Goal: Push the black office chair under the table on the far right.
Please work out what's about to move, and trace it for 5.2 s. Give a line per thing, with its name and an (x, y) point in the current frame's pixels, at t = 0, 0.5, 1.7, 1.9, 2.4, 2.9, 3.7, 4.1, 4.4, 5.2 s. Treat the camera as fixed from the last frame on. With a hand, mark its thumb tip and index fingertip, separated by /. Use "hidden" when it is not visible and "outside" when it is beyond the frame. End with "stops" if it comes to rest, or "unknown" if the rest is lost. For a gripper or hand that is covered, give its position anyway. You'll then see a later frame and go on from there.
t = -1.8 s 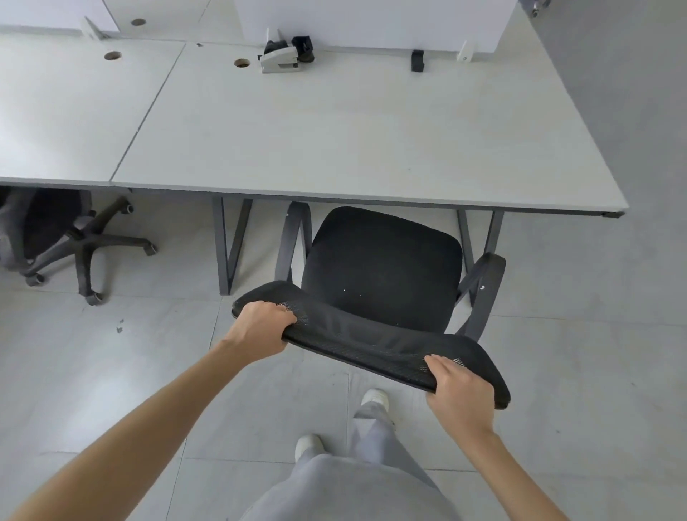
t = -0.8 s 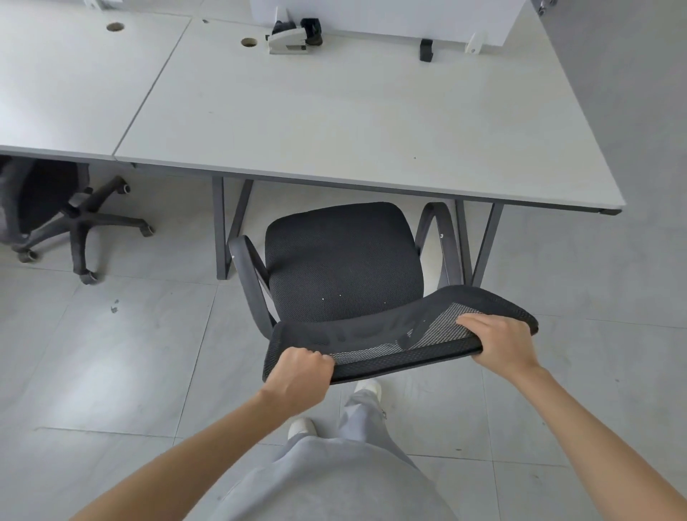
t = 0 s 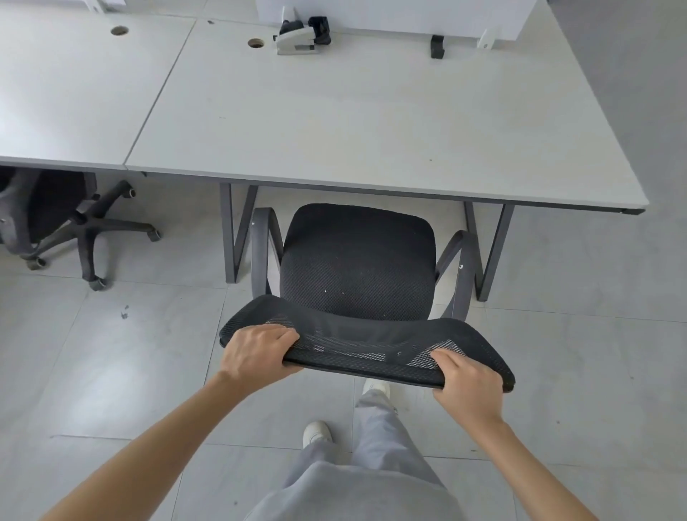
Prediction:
black mesh office chair: (360, 295) (367, 233) (377, 204) outside stops
left hand: (295, 358)/(284, 352) (319, 278)/(308, 267) (328, 211)/(328, 195) (335, 214)/(339, 194) (472, 283)/(487, 282) (684, 292)/outside outside outside outside outside
right hand: (445, 389)/(435, 366) (449, 287)/(441, 273) (431, 227)/(429, 211) (438, 234)/(437, 207) (517, 363)/(522, 350) outside outside outside outside outside

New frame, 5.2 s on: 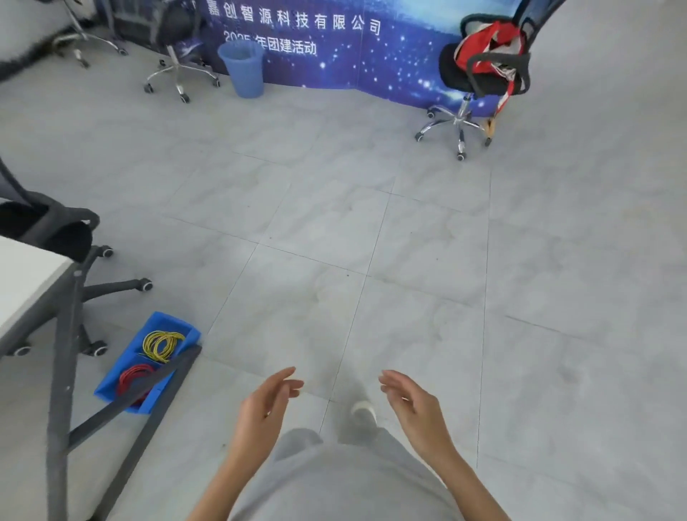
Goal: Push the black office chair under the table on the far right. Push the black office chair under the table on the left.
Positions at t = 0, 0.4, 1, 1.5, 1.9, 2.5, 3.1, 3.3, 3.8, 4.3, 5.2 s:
black mesh office chair: (48, 242) (48, 242) (48, 242) (48, 242) (48, 242) (48, 242) (0, 229) (3, 231) outside outside outside
left hand: (285, 388)/(298, 372) (281, 258)/(288, 244) (259, 87)/(263, 77) (190, 77)/(186, 65) (95, 25)/(91, 20) (47, 54)/(32, 47) outside outside outside outside outside
right hand: (387, 391)/(379, 376) (360, 216)/(353, 207) (318, 111)/(312, 102) (210, 41)/(201, 36) (162, 37)/(152, 35) outside outside outside outside outside outside

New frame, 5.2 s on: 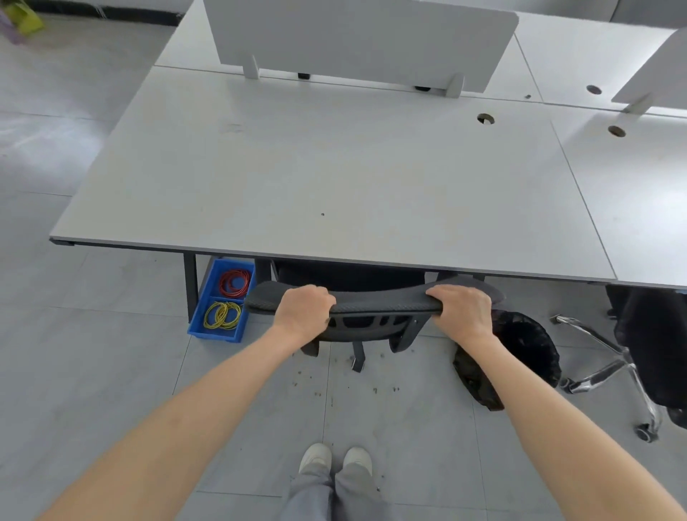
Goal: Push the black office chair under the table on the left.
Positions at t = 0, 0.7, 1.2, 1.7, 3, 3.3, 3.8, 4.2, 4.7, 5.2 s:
black mesh office chair: (363, 301) (351, 328) (349, 300) (350, 298) (497, 317) stops
black office chair with chrome base: (657, 342) (657, 342) (657, 342) (657, 342) (657, 342) (657, 342) (657, 342) (657, 342) (657, 342) outside
left hand: (326, 306)/(330, 301) (285, 376)/(301, 358) (295, 303)/(312, 289) (316, 285)/(324, 273) outside outside outside outside outside outside
right hand: (438, 312)/(429, 297) (426, 392)/(418, 368) (421, 318)/(420, 302) (421, 293)/(418, 279) outside outside outside outside outside outside

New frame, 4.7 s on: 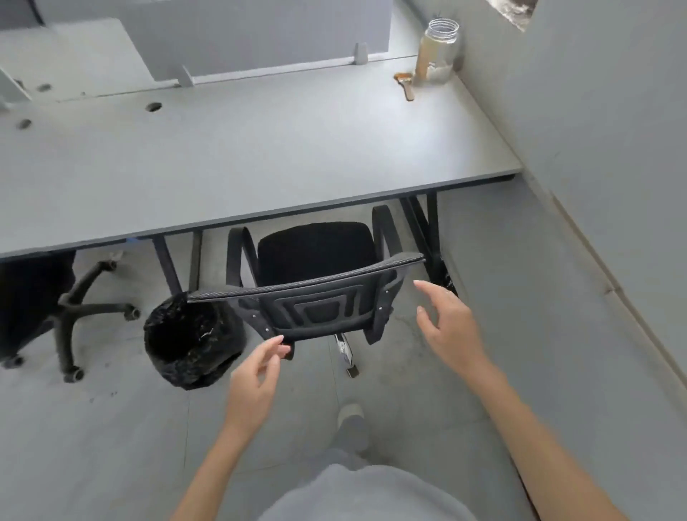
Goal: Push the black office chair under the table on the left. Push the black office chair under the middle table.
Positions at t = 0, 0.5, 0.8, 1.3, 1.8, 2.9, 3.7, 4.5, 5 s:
black office chair with chrome base: (317, 281) (318, 285) (321, 287) (323, 286) (329, 309) (324, 278) (331, 307) (328, 272) (329, 266)
left hand: (279, 357)/(287, 340) (281, 290)/(275, 282) (324, 292)/(315, 289) (332, 282)/(320, 285) (276, 373)/(266, 354) (283, 294)/(274, 288) (250, 363)/(247, 343) (259, 256)/(255, 239) (258, 244)/(251, 230)
right hand: (421, 310)/(416, 283) (355, 275)/(359, 273) (386, 253)/(380, 252) (388, 250)/(380, 248) (377, 342)/(377, 333) (366, 238)/(360, 231) (367, 296)/(363, 295) (352, 227)/(350, 217) (349, 219)/(345, 210)

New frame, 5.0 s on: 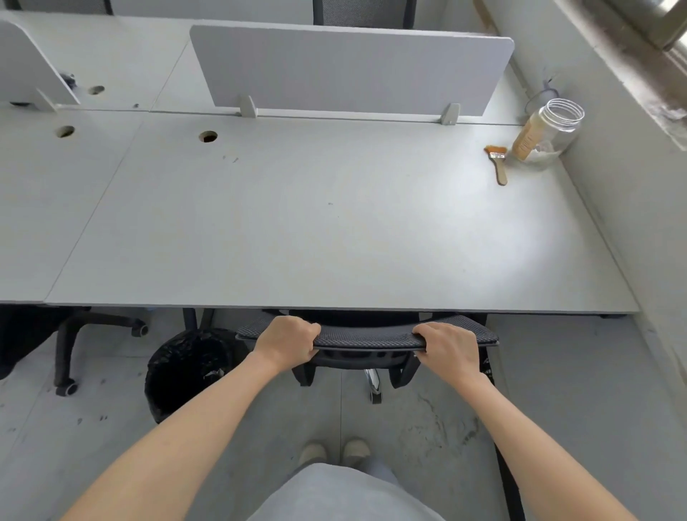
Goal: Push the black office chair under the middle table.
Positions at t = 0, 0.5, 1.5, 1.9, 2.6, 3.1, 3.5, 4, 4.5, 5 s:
black office chair with chrome base: (363, 341) (379, 297) stops
trash bin with black bag: (191, 371) (191, 371) (191, 371) (191, 371) (191, 371) (195, 382) (173, 423) outside outside hidden
left hand: (303, 366)/(299, 351) (278, 367)/(291, 355) (40, 508)/(56, 494) (47, 458)/(61, 452) (128, 401)/(134, 391) (159, 379)/(161, 375) (130, 415)/(135, 409) outside outside outside
right hand: (420, 356)/(418, 342) (380, 370)/(367, 346) (196, 448)/(185, 436) (138, 457)/(127, 444) (192, 412)/(202, 404) (229, 383)/(230, 381) (214, 441)/(219, 437) outside unknown

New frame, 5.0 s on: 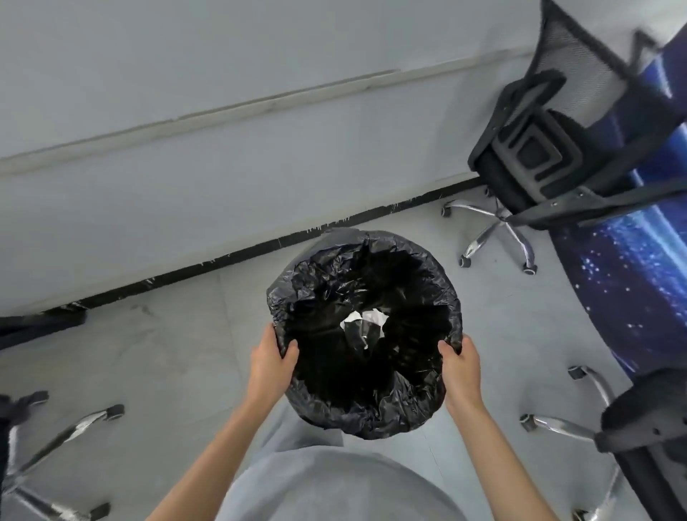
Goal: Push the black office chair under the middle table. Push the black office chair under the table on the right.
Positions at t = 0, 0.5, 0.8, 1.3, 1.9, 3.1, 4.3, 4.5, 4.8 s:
trash bin with black bag: (365, 331) (412, 194) (434, 167) (434, 194) (426, 209) (491, 114) hidden hidden hidden
left hand: (294, 336)/(290, 326) (360, 180)/(354, 175) (392, 160)/(384, 157) (405, 188)/(404, 192) (406, 205)/(400, 204) (493, 117)/(499, 115) (564, 452)/(569, 472) outside outside
right hand: (441, 342)/(437, 334) (466, 220)/(467, 217) (479, 185)/(479, 182) (464, 211)/(464, 209) (449, 228)/(452, 229) (545, 149)/(544, 143) (410, 430)/(426, 444) outside outside

